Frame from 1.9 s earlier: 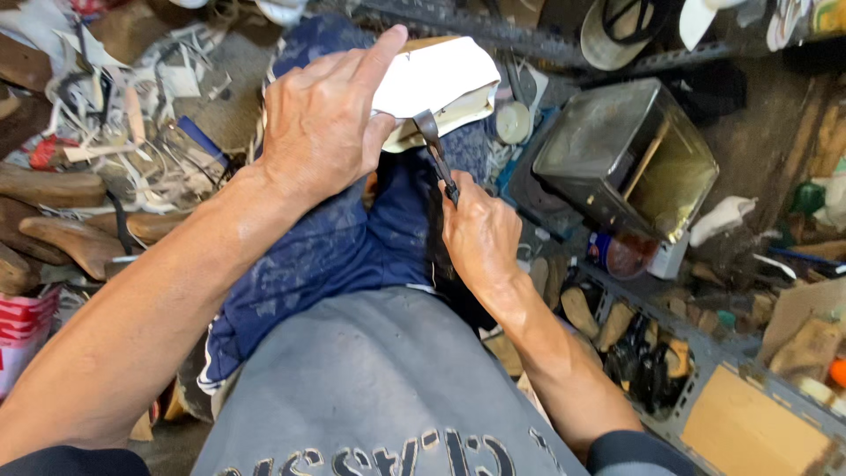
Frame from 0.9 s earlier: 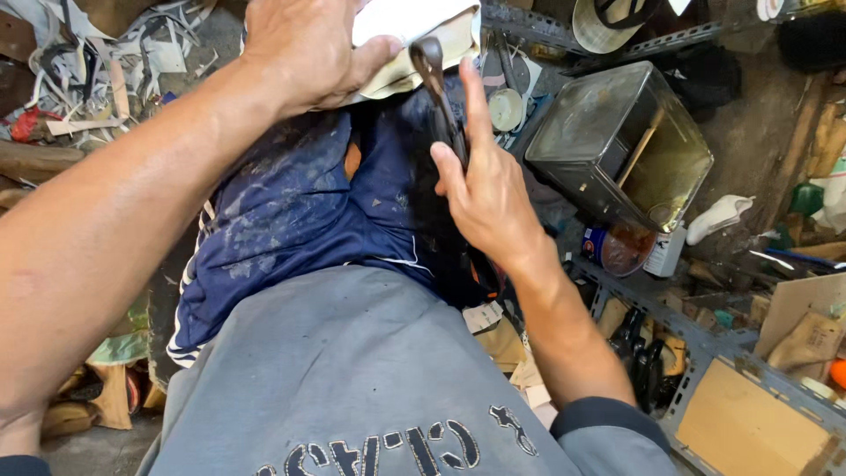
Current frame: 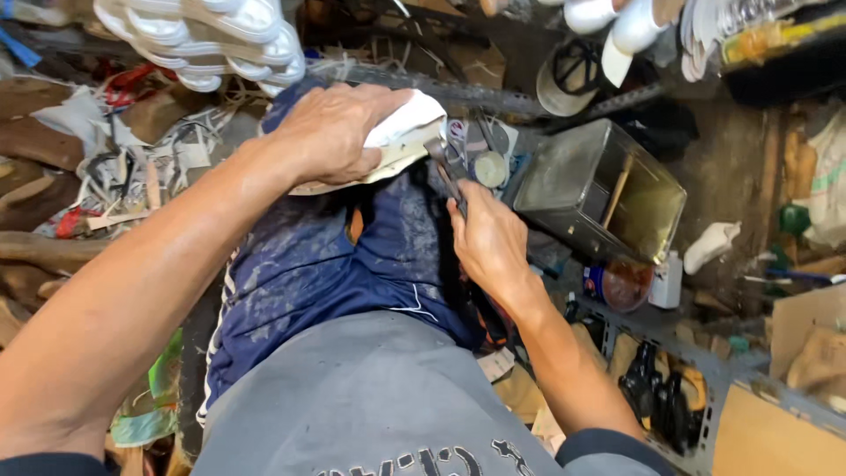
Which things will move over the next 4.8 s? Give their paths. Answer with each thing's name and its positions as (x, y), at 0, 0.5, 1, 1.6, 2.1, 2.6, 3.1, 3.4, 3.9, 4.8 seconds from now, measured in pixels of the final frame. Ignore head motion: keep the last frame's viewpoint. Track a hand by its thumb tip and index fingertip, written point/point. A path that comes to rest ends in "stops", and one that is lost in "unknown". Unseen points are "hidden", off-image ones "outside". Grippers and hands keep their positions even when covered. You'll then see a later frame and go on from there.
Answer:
white shoe on a wooden last: (381, 143) (379, 143) (366, 157) (374, 142) (377, 150) (374, 140) (378, 157) (382, 153) (365, 149) (385, 154)
metal lasting pincers: (451, 182) (451, 175) (447, 201) (458, 176) (452, 157) (415, 165) (492, 216) (476, 219) (395, 220) (402, 229)
left hand: (380, 157)/(411, 93) (377, 171)/(416, 111) (402, 173)/(415, 106) (422, 123)/(416, 87) (407, 134)/(412, 83) (388, 155)/(413, 82) (352, 196)/(347, 155) (357, 189)/(346, 146) (330, 190)/(329, 131) (368, 169)/(358, 151)
right hand: (454, 209)/(457, 195) (452, 199)/(464, 200) (457, 219)/(457, 203) (455, 199)/(465, 148) (454, 181)/(477, 136) (427, 197)/(427, 149) (472, 225)/(468, 215) (459, 224)/(449, 232) (401, 237)/(396, 218) (397, 237)/(389, 248)

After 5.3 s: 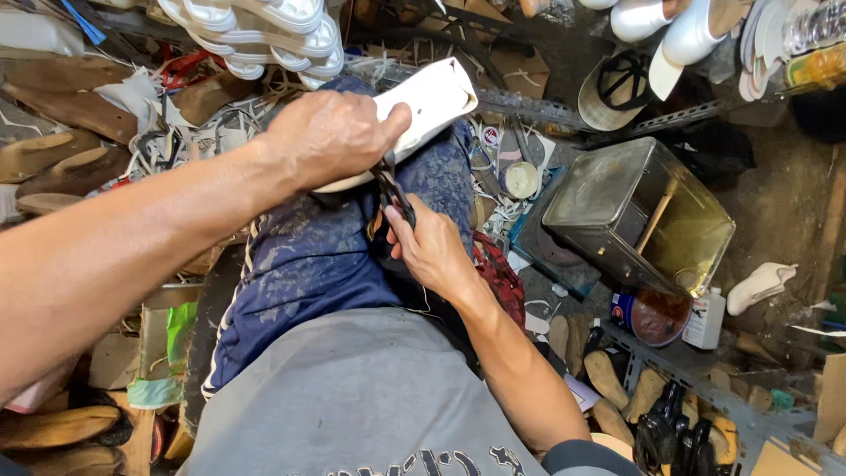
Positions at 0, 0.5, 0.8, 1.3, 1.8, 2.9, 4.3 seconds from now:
white shoe on a wooden last: (403, 122) (396, 131) (399, 131) (402, 129) (401, 148) (398, 131) (406, 134)
metal lasting pincers: (398, 202) (392, 200) (398, 202) (397, 205) (431, 218) (431, 194) (448, 184)
left hand: (374, 123)/(384, 113) (365, 152)/(355, 118) (379, 139)/(356, 121) (363, 136)/(392, 121) (359, 181)/(359, 128) (363, 154)/(358, 108) (367, 152)/(369, 110)
right hand: (390, 212)/(389, 226) (391, 213)/(393, 224) (392, 214)/(393, 228) (388, 216)/(387, 221) (438, 230)/(434, 207) (433, 193)/(431, 184) (450, 202)/(463, 212)

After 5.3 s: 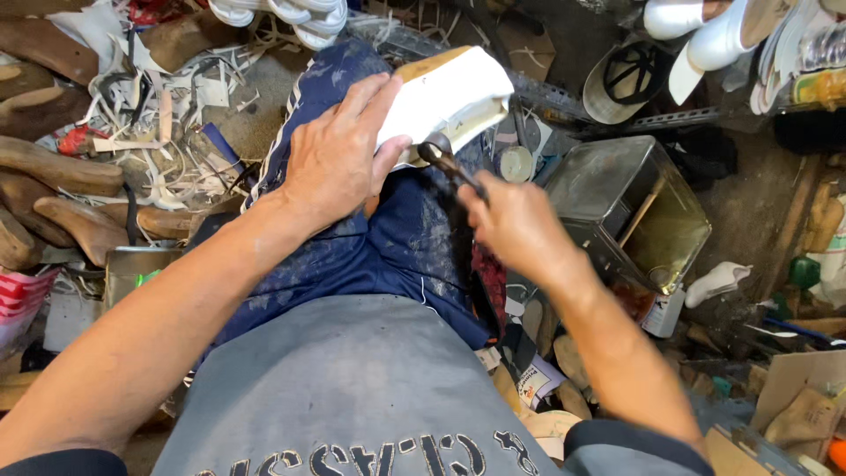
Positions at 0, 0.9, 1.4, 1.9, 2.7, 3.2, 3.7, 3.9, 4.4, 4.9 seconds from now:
white shoe on a wooden last: (430, 106) (420, 117) (406, 120) (405, 121) (412, 128) (415, 150) (410, 140) (405, 134) (406, 142) (419, 146)
metal lasting pincers: (459, 172) (437, 291) stops
wooden-handled cobbler's hammer: hidden hidden (494, 62) (465, 56) (457, 172) (449, 237) (479, 189) (425, 176) (513, 156) (573, 193)
left hand: (406, 146)/(398, 80) (405, 133)/(375, 86) (400, 130)/(383, 124) (405, 137)/(386, 130) (434, 188)/(402, 117) (427, 221)/(394, 126) (367, 192)/(371, 137) (366, 185)/(365, 132) (362, 194)/(361, 147) (367, 196)/(368, 153)
right hand: (464, 199)/(471, 204) outside (467, 53)/(476, 83) (410, 63)/(402, 80) (430, 174)/(423, 159) (431, 234)/(427, 213) (457, 202)/(446, 210) (401, 173)/(398, 161) (496, 165)/(487, 141) (529, 201)/(532, 189)

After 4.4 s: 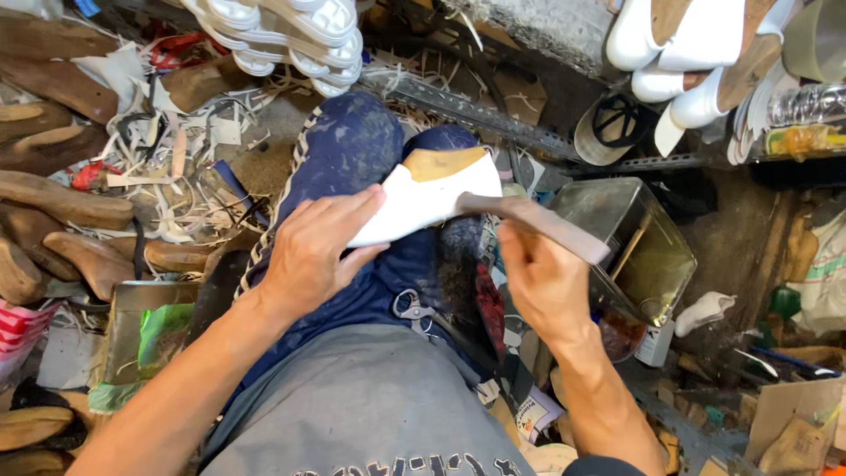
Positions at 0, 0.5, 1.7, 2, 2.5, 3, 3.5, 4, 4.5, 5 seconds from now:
white shoe on a wooden last: (423, 196) (434, 199) (449, 186) (473, 204) (445, 244) (416, 188) (418, 220) (415, 229) (420, 225) (405, 222)
wooden-handled cobbler's hammer: (529, 222) (584, 251) (587, 29) outside stops
left hand: (381, 242)/(383, 200) (385, 244)/(389, 206) (482, 188)/(455, 116) (464, 242)/(489, 159) (444, 275)/(348, 210) (378, 222)/(358, 170) (384, 257)/(384, 214) (383, 271)/(397, 227) (405, 232)/(395, 228) (393, 217)/(369, 173)
right hand: (508, 221)/(499, 199) (537, 252)/(538, 240) unknown

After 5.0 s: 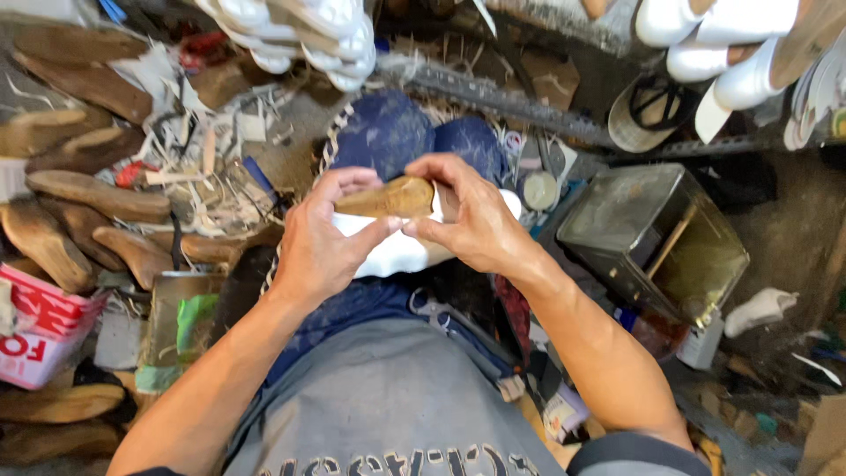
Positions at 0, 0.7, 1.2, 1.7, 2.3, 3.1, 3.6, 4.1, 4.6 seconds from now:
white shoe on a wooden last: (412, 225) (410, 174) (426, 168) (433, 164) (433, 162) (451, 166) stops
metal lasting pincers: (456, 327) (460, 324) (473, 290) (445, 240) (449, 225) (453, 228) (454, 223) (443, 240) (497, 226)
left hand: (399, 220)/(375, 176) (381, 153)/(372, 126) (388, 219)/(405, 156) (399, 197)/(412, 147) (401, 200)/(414, 147) (422, 191)/(424, 141) (422, 191)/(433, 137) (398, 199)/(433, 135) (421, 191)/(450, 148)
right hand: (409, 229)/(414, 170) (464, 337)/(477, 326) (458, 305)/(454, 340) (452, 263)/(450, 226) (456, 244)/(458, 221) (464, 254)/(470, 239) (473, 245)/(461, 214) (461, 258)/(449, 220) (512, 248)/(509, 215)

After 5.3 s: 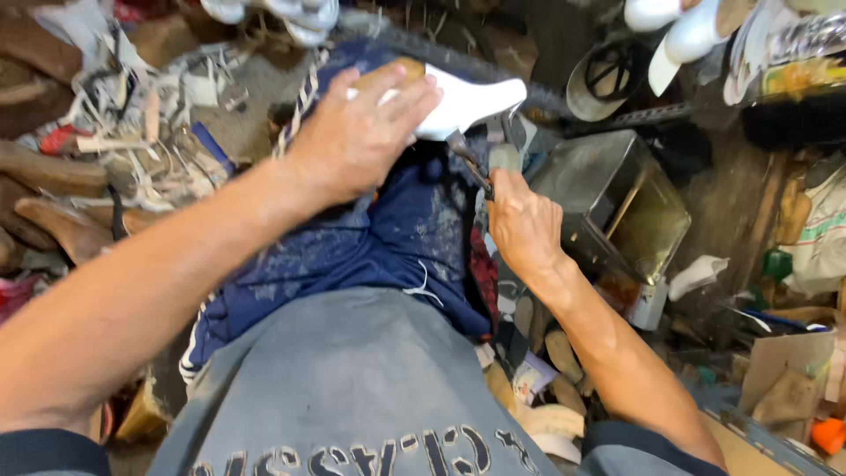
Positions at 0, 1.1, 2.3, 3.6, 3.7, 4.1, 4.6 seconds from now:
white shoe on a wooden last: (439, 106) (432, 83) (438, 86) (427, 83) (430, 83) (429, 76) (445, 99)
metal lasting pincers: (477, 172) (496, 130) (491, 135) (477, 152) (482, 130) (492, 118) (475, 172)
left hand: (409, 129)/(434, 81) (411, 101)/(437, 53) (411, 108)/(443, 47) (429, 102)/(440, 51) (426, 101)/(444, 47) (428, 86)/(445, 45) (443, 117)/(449, 77)
right hand: (493, 196)/(496, 176) (493, 150)/(489, 163) (495, 154)/(505, 136) (482, 173)/(474, 162) (487, 155)/(483, 149) (492, 135)/(498, 122) (476, 176)/(486, 178)

